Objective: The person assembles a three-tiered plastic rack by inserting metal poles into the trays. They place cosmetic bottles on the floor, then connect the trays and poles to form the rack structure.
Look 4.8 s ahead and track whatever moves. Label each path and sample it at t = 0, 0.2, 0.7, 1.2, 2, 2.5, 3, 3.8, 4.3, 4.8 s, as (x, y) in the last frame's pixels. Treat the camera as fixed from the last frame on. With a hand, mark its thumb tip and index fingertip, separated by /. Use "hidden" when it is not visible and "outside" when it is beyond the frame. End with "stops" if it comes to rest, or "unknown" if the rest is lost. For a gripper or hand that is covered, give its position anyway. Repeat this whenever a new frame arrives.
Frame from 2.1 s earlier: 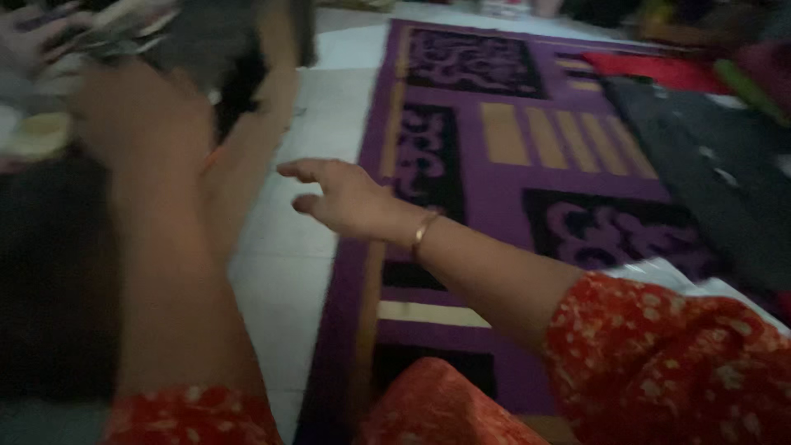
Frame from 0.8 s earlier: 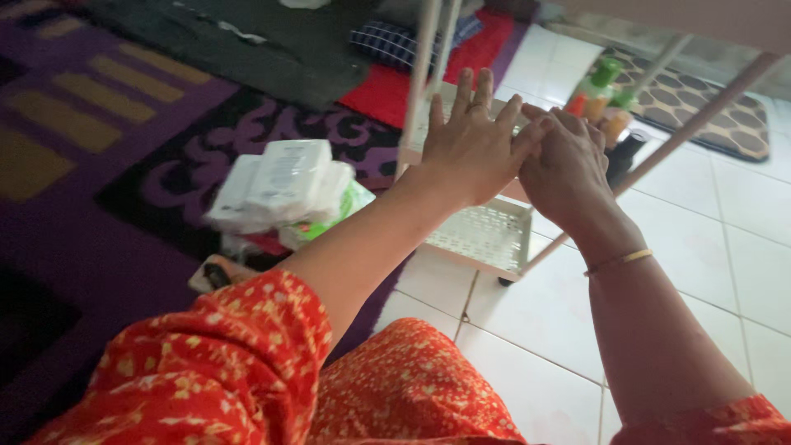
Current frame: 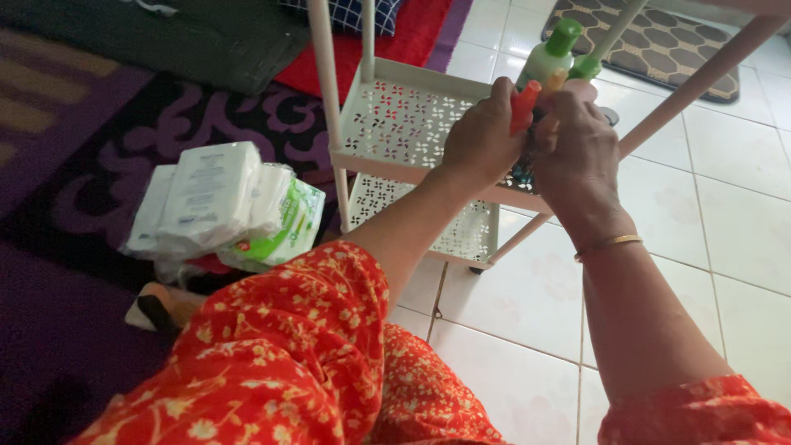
orange-red bottle: (523, 106) (500, 96) (226, 261) (205, 279) (215, 272) stops
dark spray bottle with tan cap: (550, 94) (453, 145) (263, 246) (261, 303) (258, 365) (257, 360) (250, 335) (237, 291) stops
dark spray bottle with tan cap: (566, 122) (566, 122) (566, 122) (566, 122) (566, 122) (566, 122) (566, 122) (566, 122) (542, 105) (528, 88)
pale pink bottle with white cap: hidden hidden (484, 125) (484, 125) (484, 125) (484, 125) (484, 125) (484, 125) (481, 113) (479, 101)
left hand: (528, 122)/(511, 99) (513, 117)/(491, 83) (258, 266)/(234, 240) (213, 285)/(200, 269) (223, 315)/(211, 300) (248, 381)/(237, 369) (232, 323)/(225, 323) (401, 157)/(406, 136) (519, 123)/(509, 100) (488, 120)/(461, 86)
right hand: (543, 134)/(543, 102) (526, 117)/(530, 102) (266, 237)/(268, 218) (218, 285)/(210, 275) (267, 285)/(261, 272) (246, 295)/(237, 275) (255, 289)/(245, 271) (500, 138)/(508, 106) (531, 114)/(562, 77) (502, 95)/(527, 68)

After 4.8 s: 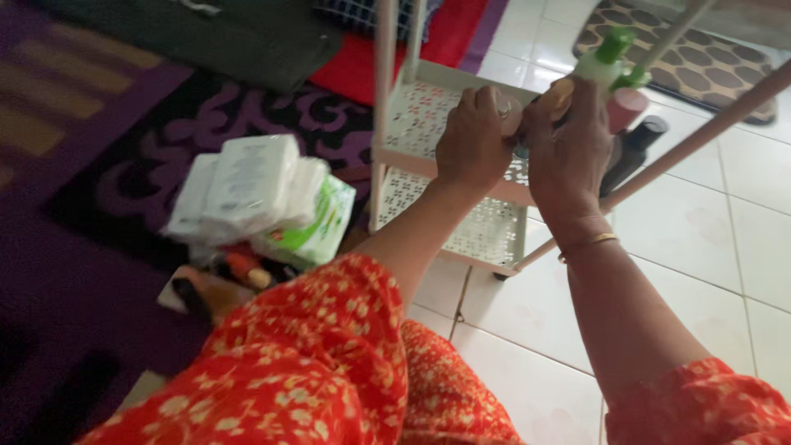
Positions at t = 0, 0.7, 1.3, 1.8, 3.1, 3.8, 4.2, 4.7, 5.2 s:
dark spray bottle with tan cap: (554, 103) (323, 270) (311, 283) (299, 270) stops
pale pink bottle with white cap: (508, 115) (272, 300) (268, 314) (263, 305) hidden (270, 290) stops
dark perfume bottle with black cap: (633, 151) hidden hidden hidden (587, 117) (455, 130) (318, 207) (226, 292) (219, 317)
left hand: (514, 133)/(489, 99) (266, 318)/(246, 292) (258, 329)/(241, 309) (261, 321)/(238, 305) (581, 92)/(561, 40) (450, 149)/(437, 135) (313, 226)/(295, 212) (211, 311)/(194, 299) (203, 329)/(187, 322)
right hand: (532, 111)/(559, 87) (294, 285)/(291, 267) (269, 298)/(270, 279) (339, 248)/(338, 234) (581, 132)/(608, 85) (439, 144)/(452, 89) (289, 223)/(278, 181) (229, 282)/(225, 266) (236, 278)/(234, 266)

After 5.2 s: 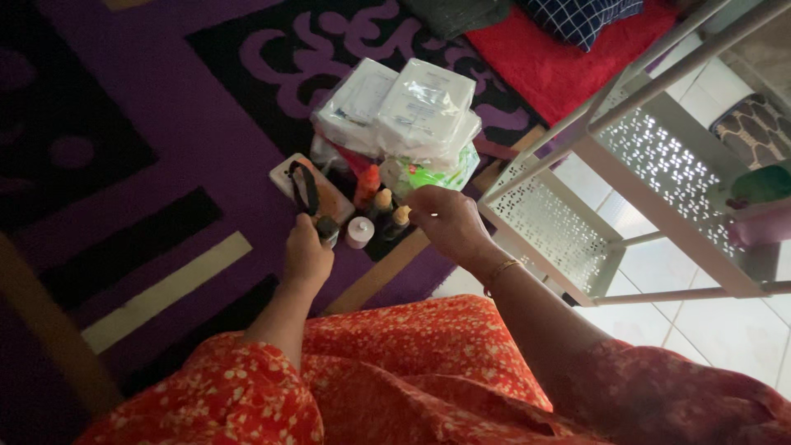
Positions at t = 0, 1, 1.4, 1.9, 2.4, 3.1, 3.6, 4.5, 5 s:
pink cylindrical bottle: outside outside outside outside (750, 211) (499, 154) (292, 190) (309, 197) (309, 197)
left hand: (325, 238)/(314, 225) (545, 188)/(571, 148) (716, 184)/(763, 147) (659, 216)/(697, 178) (647, 229)/(687, 183) (520, 180)/(512, 151) (311, 201)/(290, 184) (479, 164)/(494, 136) (710, 186)/(748, 173)
right hand: (412, 214)/(410, 202) (595, 192)/(590, 183) (765, 194)/(769, 184) outside (773, 194)/outside (504, 164)/(521, 136) (367, 196)/(364, 168) (555, 163)/(551, 156) (781, 175)/outside

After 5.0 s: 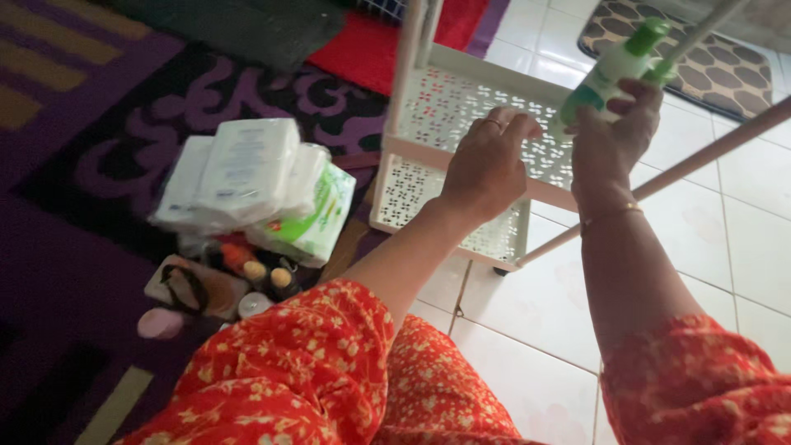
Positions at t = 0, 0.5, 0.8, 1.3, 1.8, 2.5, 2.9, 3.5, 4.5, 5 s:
wide white bottle with green cap and teal label: (608, 79) (601, 85) (594, 88) (522, 105) (285, 178) (112, 307) (125, 309) (141, 296) stops
slim white bottle with green cap: (654, 79) (654, 79) (654, 79) (654, 79) (654, 79) (654, 79) (654, 79) (654, 79) (577, 85) (502, 96)
left hand: (511, 155)/(532, 131) (520, 163)/(536, 133) (519, 161)/(534, 132) (506, 154)/(481, 94) (286, 223)/(241, 186) (129, 315)/(94, 313) (139, 303)/(99, 306) (333, 222)/(312, 177) (455, 180)/(462, 144) (422, 209)/(415, 149)
right hand: (577, 110)/(621, 79) (578, 91)/(639, 73) (576, 83)/(627, 79) (489, 122)/(549, 84) (240, 220)/(260, 158) (150, 304)/(137, 295) (161, 315)/(154, 305) (405, 165)/(397, 156) (559, 84)/(601, 69) (491, 98)/(542, 59)

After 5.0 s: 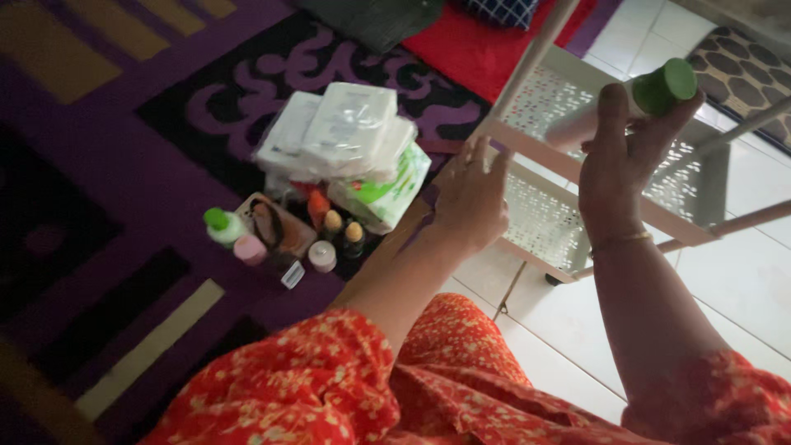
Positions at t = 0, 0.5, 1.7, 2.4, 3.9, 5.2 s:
slim white bottle with green cap: (622, 106) (254, 245) (230, 281) (230, 281) hidden hidden
white tiered plastic rack: (606, 142) (606, 142) (606, 142) (582, 125) (580, 126) (561, 158)
left hand: (494, 205)/(503, 145) (276, 266)/(251, 239) (288, 252)/(260, 221) (476, 96)/(464, 91) (501, 93)/(497, 83) (473, 136)/(439, 136)
right hand: (599, 108)/(663, 77) (254, 257)/(253, 229) (400, 208)/(395, 198) (696, 193)/(714, 185) (685, 207)/(698, 200) (709, 214)/(705, 211)

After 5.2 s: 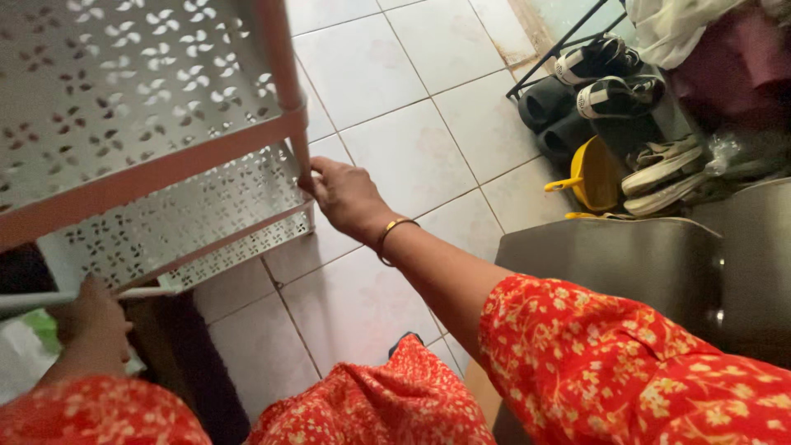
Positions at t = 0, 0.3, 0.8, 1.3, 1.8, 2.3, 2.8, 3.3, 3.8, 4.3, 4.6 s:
white tiered plastic rack: (179, 216) (75, 131) outside outside outside outside outside (157, 256) outside outside outside
small crumpled grey cloth: hidden hidden hidden hidden hidden (666, 358) outside hidden hidden hidden hidden
left hand: (100, 254)/(76, 279) (168, 290)/(97, 290) unknown
right hand: (303, 182)/(305, 172) (302, 166)/(307, 137) unknown

